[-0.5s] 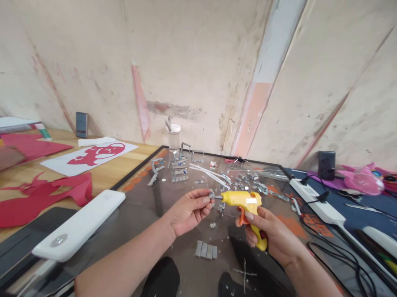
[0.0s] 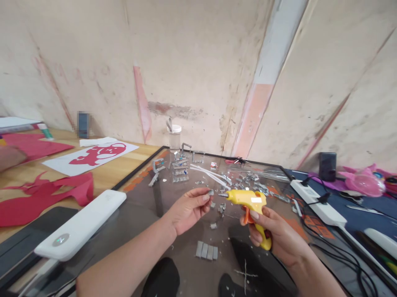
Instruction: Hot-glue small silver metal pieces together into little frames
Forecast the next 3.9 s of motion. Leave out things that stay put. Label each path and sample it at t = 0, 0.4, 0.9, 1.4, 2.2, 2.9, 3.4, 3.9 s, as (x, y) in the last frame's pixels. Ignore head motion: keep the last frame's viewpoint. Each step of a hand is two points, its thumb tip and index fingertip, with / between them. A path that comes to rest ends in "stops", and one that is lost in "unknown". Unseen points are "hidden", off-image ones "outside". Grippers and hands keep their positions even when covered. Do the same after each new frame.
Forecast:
yellow hot glue gun: (252, 200) (247, 201) (248, 201) (249, 201) (255, 208) (243, 217) stops
small silver metal piece: (212, 193) (214, 197) (213, 196) (214, 197) (211, 217) (206, 222) (208, 224) (208, 226)
left hand: (210, 199)/(207, 191) (212, 201)/(210, 194) (212, 200)/(210, 193) (212, 201)/(210, 194) (211, 222)/(211, 216) (205, 225)/(206, 221) (208, 229)/(208, 225) (210, 233)/(210, 224)
right hand: (249, 212)/(247, 216) (246, 212)/(245, 217) (246, 212)/(245, 217) (247, 211)/(245, 217) (253, 226)/(253, 220) (243, 234)/(242, 228) stops

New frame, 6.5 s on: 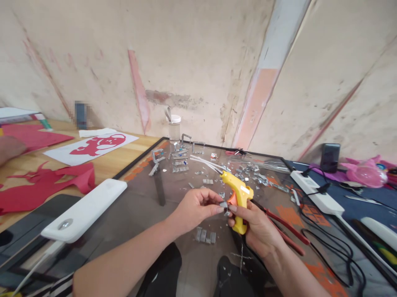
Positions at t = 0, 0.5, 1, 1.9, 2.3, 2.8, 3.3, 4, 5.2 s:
small silver metal piece: (223, 205) (223, 202) (220, 197) (231, 207) (228, 208) (218, 195) (211, 190) (208, 185) (208, 184)
small silver metal piece: (227, 210) (228, 210) (230, 206) (225, 255) stops
left hand: (224, 210)/(222, 204) (222, 207)/(222, 200) (219, 203)/(218, 196) (223, 208)/(229, 204) (224, 209)/(230, 207) (217, 193)/(215, 195) (213, 193)/(211, 188) (211, 193)/(207, 184) (212, 194)/(207, 186)
right hand: (228, 206)/(230, 205) (230, 204)/(231, 202) (233, 204)/(234, 199) (235, 205)/(234, 199) (231, 207)/(230, 203) (236, 198)/(235, 197) (232, 203)/(230, 199) (239, 206)/(237, 209) (240, 204)/(237, 205)

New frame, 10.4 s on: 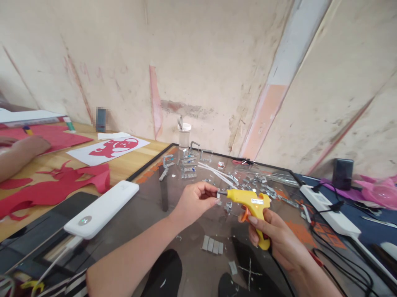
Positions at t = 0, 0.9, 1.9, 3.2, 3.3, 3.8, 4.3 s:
left hand: (220, 201)/(218, 194) (220, 202)/(217, 193) (222, 201)/(218, 194) (212, 199)/(216, 195) (212, 199)/(216, 195) (215, 200)/(218, 196) (217, 200)/(216, 192)

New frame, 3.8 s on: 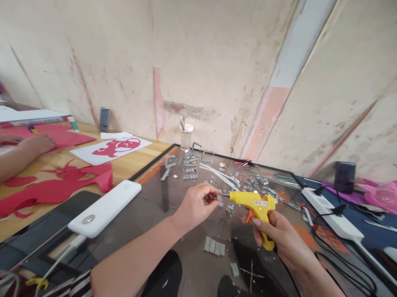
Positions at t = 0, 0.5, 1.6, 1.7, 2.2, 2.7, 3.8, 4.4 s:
left hand: (217, 201)/(221, 197) (219, 200)/(219, 193) (227, 201)/(220, 195) (227, 202)/(220, 195) (226, 202)/(219, 195) stops

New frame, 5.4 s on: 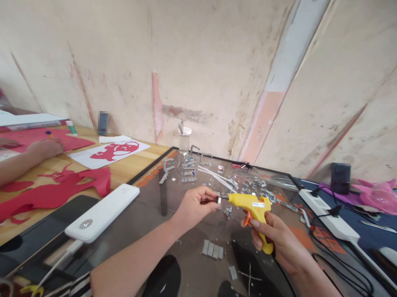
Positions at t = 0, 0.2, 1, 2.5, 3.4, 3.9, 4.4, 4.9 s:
yellow hot glue gun: (254, 205) (254, 205) (252, 205) (251, 207) (278, 210) (277, 212) (286, 209) (280, 215)
small silver metal piece: (219, 200) (220, 200) (219, 198) (218, 199) (213, 200) (212, 198) (206, 200) (206, 211)
left hand: (221, 208)/(217, 200) (221, 207)/(217, 200) (221, 205)/(215, 198) (219, 206)/(219, 198) (213, 204)/(213, 200) (214, 201)/(214, 198) (209, 204)/(205, 202) (207, 217)/(202, 214)
right hand: (252, 218)/(249, 222) (252, 218)/(248, 220) (249, 218)/(248, 222) (250, 222)/(247, 225) (275, 214)/(281, 226) (278, 217)/(290, 233) (286, 213)/(292, 227) (285, 221)/(296, 234)

